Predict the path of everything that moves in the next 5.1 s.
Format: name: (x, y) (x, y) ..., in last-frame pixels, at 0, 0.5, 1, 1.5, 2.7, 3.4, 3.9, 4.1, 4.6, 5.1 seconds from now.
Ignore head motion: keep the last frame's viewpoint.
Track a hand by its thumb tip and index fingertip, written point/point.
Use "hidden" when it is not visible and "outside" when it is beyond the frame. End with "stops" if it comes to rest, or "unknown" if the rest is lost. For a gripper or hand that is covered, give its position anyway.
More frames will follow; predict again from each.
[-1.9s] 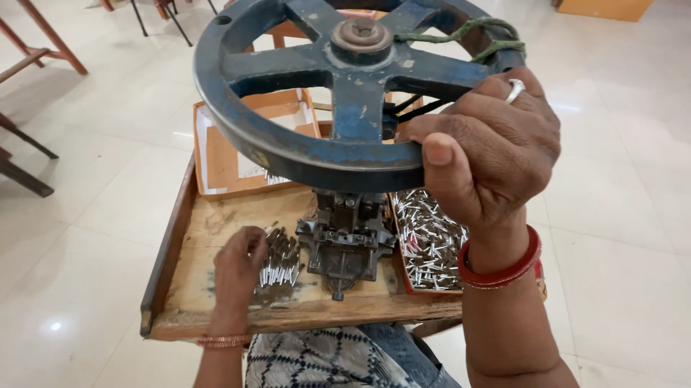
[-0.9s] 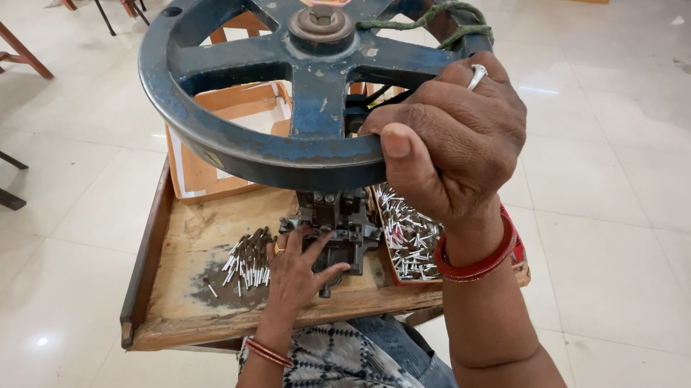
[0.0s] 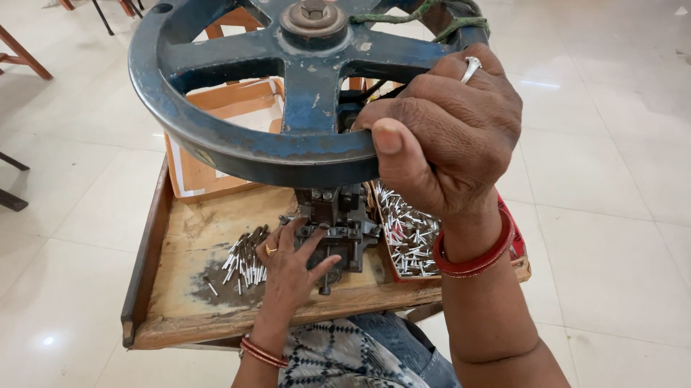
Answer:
blue spoked press flywheel: (313, 34) (302, 37) (293, 43) (278, 36) (306, 31) (290, 50) (262, 47) (274, 41) (288, 42) (302, 37)
small metal pin: hidden hidden hidden hidden hidden hidden hidden hidden (306, 245) (324, 233)
left hand: (338, 261)/(322, 232) (336, 253)/(326, 231) (345, 243)/(354, 230) (212, 267)/(210, 268) (343, 264)/(322, 230) (326, 261)/(323, 234) (381, 252)/(370, 238) (233, 245)/(227, 258) (306, 254)/(302, 246) (340, 265)/(318, 232)
right hand: (384, 114)/(366, 123) (140, 132)/(230, 158) (404, 113)/(378, 120) (363, 118)/(352, 118) (373, 114)/(358, 122) (113, 151)/(212, 168) (381, 125)/(356, 124) (380, 124)/(364, 118) (378, 118)/(364, 127) (371, 123)/(361, 124)

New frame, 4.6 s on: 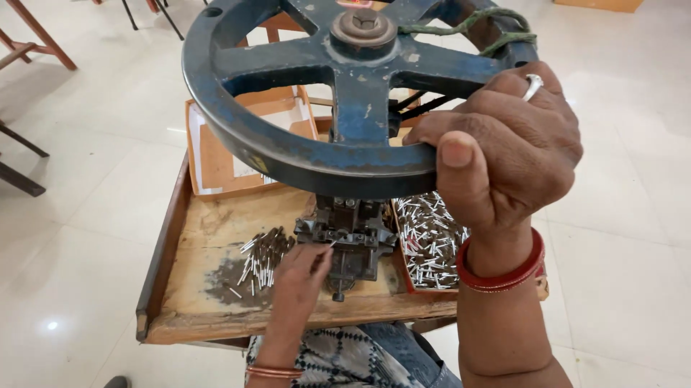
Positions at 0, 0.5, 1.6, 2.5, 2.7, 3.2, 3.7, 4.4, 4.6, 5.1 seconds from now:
blue spoked press flywheel: (363, 42) (379, 38) (340, 41) (367, 31) (378, 38) (382, 39) (362, 52) (345, 30) (349, 37) (368, 41)
small metal pin: (330, 246) (349, 235) hidden hidden hidden hidden hidden hidden hidden hidden
left hand: (330, 255)/(326, 246) (363, 269)/(343, 233) (420, 256)/(415, 233) (341, 248)/(337, 242) (346, 242)/(340, 238) (356, 272)/(346, 236) (355, 256)/(349, 230) (245, 241)/(243, 239) (244, 237)/(239, 239) (347, 241)/(340, 237)
right hand: (456, 125)/(424, 133) (446, 129)/(422, 129) (482, 121)/(429, 127) (457, 125)/(423, 129) (446, 125)/(421, 133) (449, 131)/(420, 134) (234, 166)/(314, 169) (446, 129)/(421, 121) (447, 123)/(421, 125) (453, 127)/(424, 130)

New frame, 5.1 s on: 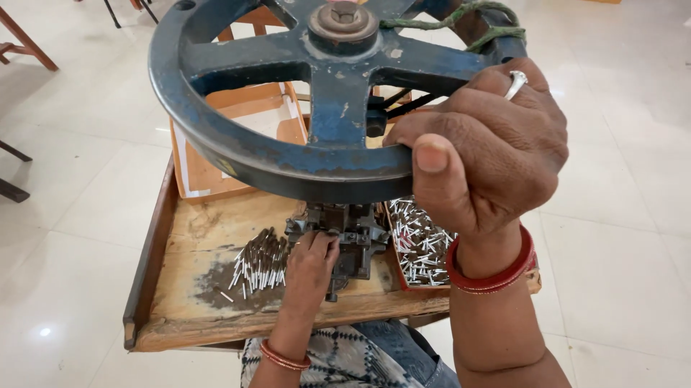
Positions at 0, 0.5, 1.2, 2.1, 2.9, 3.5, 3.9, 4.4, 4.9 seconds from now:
blue spoked press flywheel: (342, 38) (352, 36) (345, 42) (319, 41) (343, 41) (357, 39) (358, 43) (342, 45) (315, 46)
left hand: (337, 242)/(330, 238) (352, 272)/(337, 235) (347, 257)/(339, 229) (240, 248)/(233, 254) (331, 254)/(328, 244) (351, 271)/(337, 234) (350, 276)/(339, 239) (351, 255)/(338, 227) (392, 272)/(381, 260)
right hand: (432, 128)/(406, 130) (424, 135)/(401, 132) (213, 136)/(282, 166) (405, 140)/(393, 130) (422, 140)/(401, 137) (422, 139)/(399, 137) (419, 141)/(400, 135) (228, 186)/(291, 169) (425, 146)/(398, 134)

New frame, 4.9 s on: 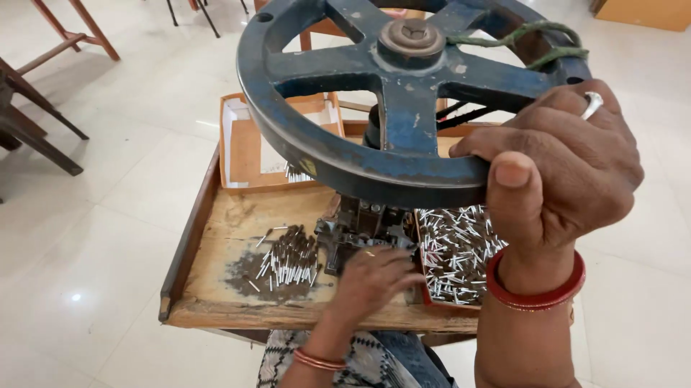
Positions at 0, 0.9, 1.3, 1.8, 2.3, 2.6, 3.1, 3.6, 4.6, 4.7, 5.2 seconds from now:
blue spoked press flywheel: (410, 52) (410, 43) (423, 50) (446, 43) (453, 46) (438, 55) (441, 47) (427, 41) (451, 47) stops
small metal pin: (279, 227) (279, 227) (279, 227) (279, 227) (279, 227) (279, 227) (279, 227) (267, 220) (383, 232) (389, 232) (384, 239)
left hand: (423, 279)/(411, 266) (248, 230)/(245, 226) (269, 231)/(264, 232) (368, 242)/(362, 239) (376, 276)/(367, 238) (364, 262)/(356, 247) (377, 251)/(386, 242) (256, 226)/(254, 225) (382, 272)/(365, 236) (382, 273)/(369, 237) (376, 276)/(369, 240)
right hand: (512, 153)/(469, 142) (496, 146)/(466, 137) (499, 148)/(467, 144) (505, 141)/(472, 140) (502, 153)/(470, 141) (313, 144)/(364, 172) (525, 148)/(482, 143) (518, 153)/(474, 141) (505, 152)/(471, 142) (504, 153)/(470, 143) (514, 152)/(479, 144)

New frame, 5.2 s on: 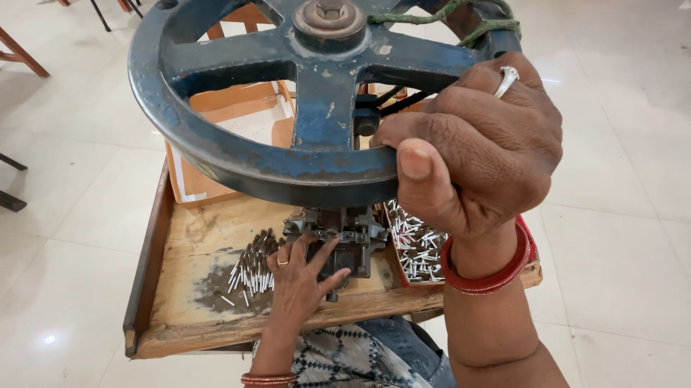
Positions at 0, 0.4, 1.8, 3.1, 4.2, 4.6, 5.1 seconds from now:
blue spoked press flywheel: (328, 32) (325, 50) (309, 45) (326, 43) (302, 37) (338, 35) (345, 39)
left hand: (348, 272)/(335, 238) (342, 264)/(337, 240) (319, 257)/(317, 252) (344, 266)/(331, 235) (220, 279)/(217, 277) (333, 250)/(328, 245) (352, 278)/(331, 238)
right hand: (412, 134)/(391, 129) (182, 162)/(258, 176) (404, 136)/(382, 135) (186, 157)/(260, 168) (399, 138)/(387, 125) (406, 137)/(386, 133) (412, 138)/(389, 133)

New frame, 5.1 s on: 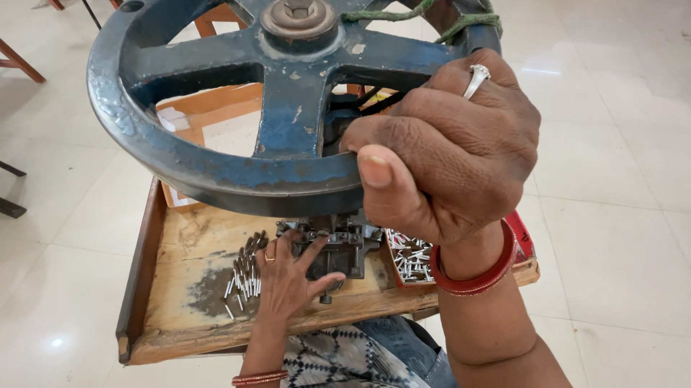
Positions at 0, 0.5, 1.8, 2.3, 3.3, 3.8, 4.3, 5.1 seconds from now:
blue spoked press flywheel: (298, 31) (288, 42) (275, 36) (292, 30) (274, 34) (252, 39) (268, 31) (293, 32)
small metal pin: hidden hidden hidden hidden hidden hidden (271, 253) (324, 235)
left hand: (343, 277)/(321, 237) (340, 264)/(326, 237) (254, 271)/(249, 268) (336, 253)/(313, 236) (331, 256)/(326, 233) (252, 262)/(246, 279) (270, 267)/(267, 258) (341, 273)/(323, 236)
right hand: (374, 137)/(357, 131) (142, 149)/(246, 190) (385, 142)/(372, 148) (368, 124)/(354, 126) (302, 158)/(319, 157) (376, 135)/(359, 123) (369, 135)/(354, 132) (365, 129)/(354, 131)

